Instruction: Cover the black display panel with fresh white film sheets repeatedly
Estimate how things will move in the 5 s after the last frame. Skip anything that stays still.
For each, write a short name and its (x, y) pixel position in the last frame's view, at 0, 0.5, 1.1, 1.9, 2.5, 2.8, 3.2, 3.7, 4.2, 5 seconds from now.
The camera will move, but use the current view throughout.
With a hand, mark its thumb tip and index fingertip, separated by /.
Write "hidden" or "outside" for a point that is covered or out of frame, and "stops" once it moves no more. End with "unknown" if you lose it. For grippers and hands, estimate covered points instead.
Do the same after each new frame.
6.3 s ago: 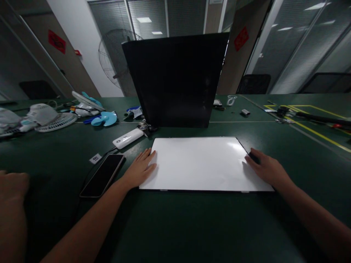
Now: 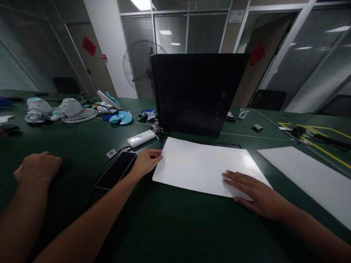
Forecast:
translucent white film sheet: (310, 175) (310, 175) (323, 170) (249, 172) (216, 167) (213, 166) (208, 163) (207, 164) stops
translucent white film sheet: hidden hidden hidden (325, 180) (325, 180) (325, 180) (325, 180) (325, 180) (325, 180) (275, 191)
left hand: (163, 157)/(162, 152) (160, 156)/(161, 154) (161, 157)/(161, 156) (161, 157)/(160, 151) (164, 157)/(161, 151) (169, 164)/(161, 150) (162, 161)/(161, 150) (162, 159)/(164, 152) (164, 159)/(164, 152) (165, 161)/(165, 153)
right hand: (237, 202)/(224, 181) (286, 173)/(302, 168) (291, 172)/(293, 177) (237, 183)/(233, 170) (252, 173)/(249, 164) (254, 173)/(253, 169) (255, 170)/(257, 165) (258, 170)/(257, 169) (287, 173)/(300, 173) (242, 184)/(236, 181)

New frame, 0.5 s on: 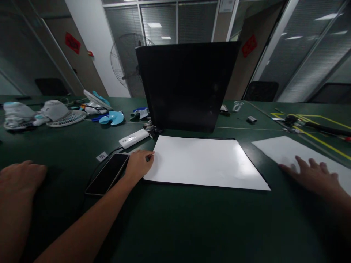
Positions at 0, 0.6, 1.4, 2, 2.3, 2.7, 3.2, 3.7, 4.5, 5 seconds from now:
translucent white film sheet: (304, 157) (319, 161) (241, 169) (210, 163) (206, 162) (202, 159) (202, 160) (202, 162) (202, 162) hidden
translucent white film sheet: hidden hidden (317, 168) (317, 168) (317, 168) (317, 168) (317, 168) (317, 168) (270, 182) (218, 165)
left hand: (153, 156)/(154, 153) (154, 156)/(154, 155) (154, 157)/(154, 150) (157, 156)/(155, 150) (163, 163)/(155, 149) (156, 161)/(155, 149) (156, 158)/(157, 150) (157, 158)/(158, 151) (159, 160)/(158, 151) (160, 160)/(159, 151)
right hand: (280, 162)/(295, 156) (284, 161)/(286, 166) (232, 177)/(227, 164) (246, 166)/(244, 156) (249, 165)/(248, 161) (250, 163)/(251, 157) (252, 162)/(252, 160) (281, 163)/(293, 161) (237, 178)/(231, 175) (249, 167)/(247, 163)

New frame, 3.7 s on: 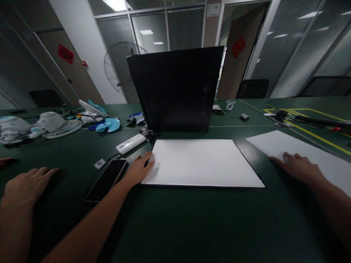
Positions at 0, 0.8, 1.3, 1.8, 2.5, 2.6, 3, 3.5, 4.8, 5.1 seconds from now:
translucent white film sheet: (304, 157) (259, 176) (213, 164) (198, 163) (199, 162) (199, 162) (199, 162) (199, 162) hidden hidden
translucent white film sheet: hidden (307, 160) (307, 160) (307, 160) (307, 160) (307, 160) (314, 163) (329, 175) (260, 195) (232, 182)
right hand: (273, 157)/(284, 154) (230, 174)/(225, 172) (242, 163)/(240, 159) (229, 172)/(224, 167) (271, 157)/(274, 156) (271, 157)/(273, 157) (267, 156)/(271, 153) (266, 156)/(274, 147) (212, 199)/(206, 173) (232, 172)/(229, 167)

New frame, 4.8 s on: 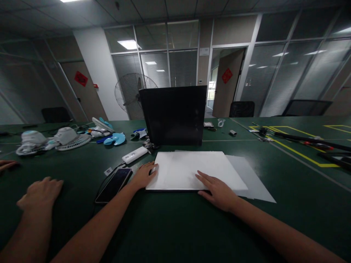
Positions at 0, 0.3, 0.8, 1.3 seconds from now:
translucent white film sheet: (217, 173) (207, 172) (192, 169) (190, 167)
right hand: (200, 193)/(196, 176) (216, 174)/(216, 171) (212, 184)/(206, 173) (228, 167)/(230, 163)

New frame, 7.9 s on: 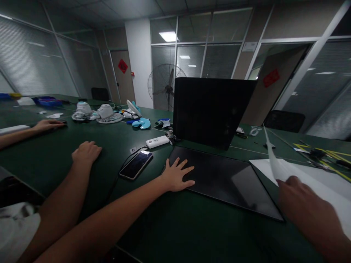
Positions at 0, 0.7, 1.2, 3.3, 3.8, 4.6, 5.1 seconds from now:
translucent white film sheet: hidden (303, 176) (303, 176) (303, 176) (285, 182) (272, 187) (230, 179)
left hand: (196, 183)/(195, 167) (179, 160)/(177, 156) (176, 160)/(177, 162) (176, 162)/(177, 158) (176, 162)/(177, 159) (179, 169)/(179, 161) (183, 168)/(181, 160)

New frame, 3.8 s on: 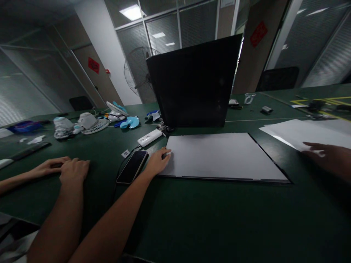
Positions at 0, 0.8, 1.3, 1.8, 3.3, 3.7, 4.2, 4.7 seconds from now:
translucent white film sheet: hidden (326, 145) (326, 145) (326, 145) (326, 145) (325, 136) (315, 145) (275, 153)
translucent white film sheet: (288, 147) (274, 152) (230, 156) (222, 156) (216, 158) stops
left hand: (171, 155)/(172, 150) (175, 161)/(174, 151) (179, 158)/(176, 150) (174, 156)/(173, 150) (172, 155)/(170, 149) (171, 156)/(170, 148) (171, 156)/(169, 148) (169, 152)/(163, 144)

